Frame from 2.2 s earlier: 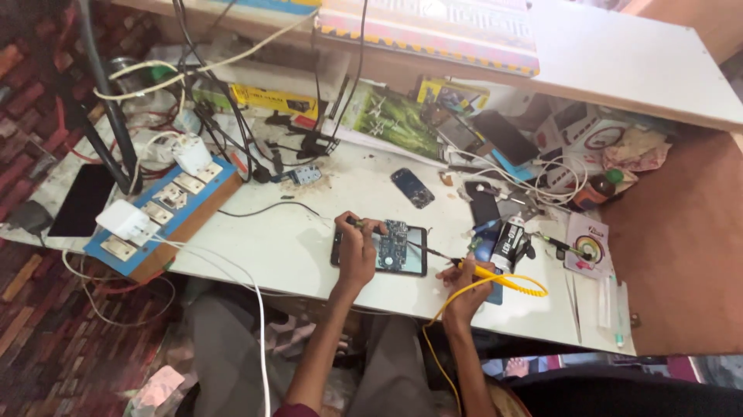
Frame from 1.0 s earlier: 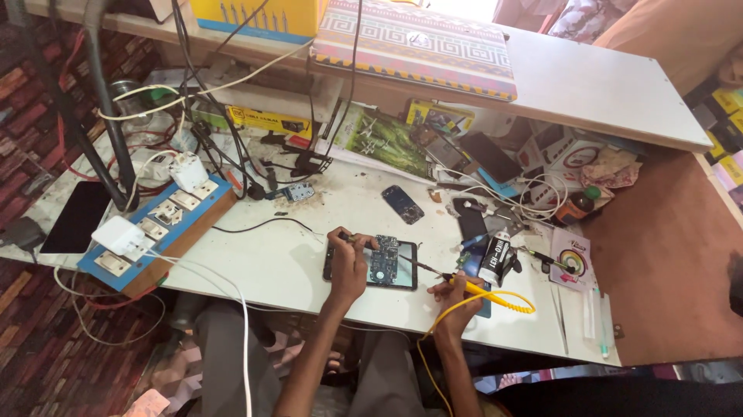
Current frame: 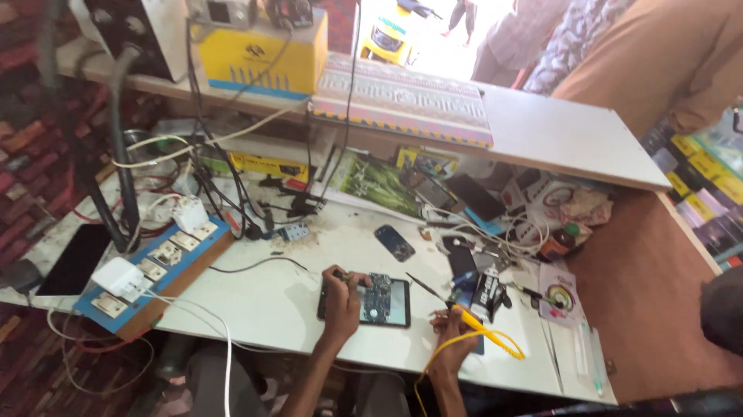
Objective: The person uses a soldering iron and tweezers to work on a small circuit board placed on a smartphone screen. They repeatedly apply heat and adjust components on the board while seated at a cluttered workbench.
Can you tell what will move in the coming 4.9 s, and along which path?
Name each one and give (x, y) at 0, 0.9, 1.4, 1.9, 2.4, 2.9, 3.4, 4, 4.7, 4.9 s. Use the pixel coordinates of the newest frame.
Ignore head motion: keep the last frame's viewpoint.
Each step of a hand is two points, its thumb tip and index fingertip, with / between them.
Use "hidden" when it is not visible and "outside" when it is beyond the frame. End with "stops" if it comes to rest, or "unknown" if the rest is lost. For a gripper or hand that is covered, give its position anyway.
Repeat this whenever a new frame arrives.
right hand: (460, 308)/(455, 305) (452, 309)/(450, 306) (457, 313)/(455, 310) (459, 314)/(460, 321) (449, 307)/(446, 313) (450, 308)/(447, 313) (449, 306)/(446, 313) (442, 306)/(441, 313) (452, 309)/(448, 315) (452, 307)/(449, 313)

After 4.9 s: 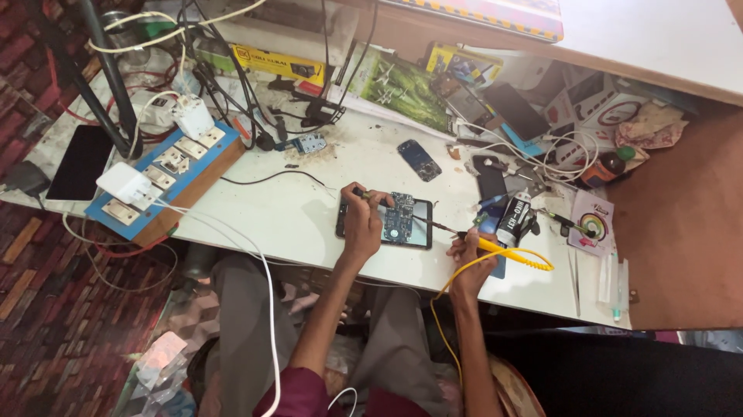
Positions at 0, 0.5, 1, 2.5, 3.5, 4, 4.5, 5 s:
right hand: (474, 230)/(470, 236) (476, 232)/(472, 238) (474, 229)/(470, 234) (466, 220)/(461, 223) stops

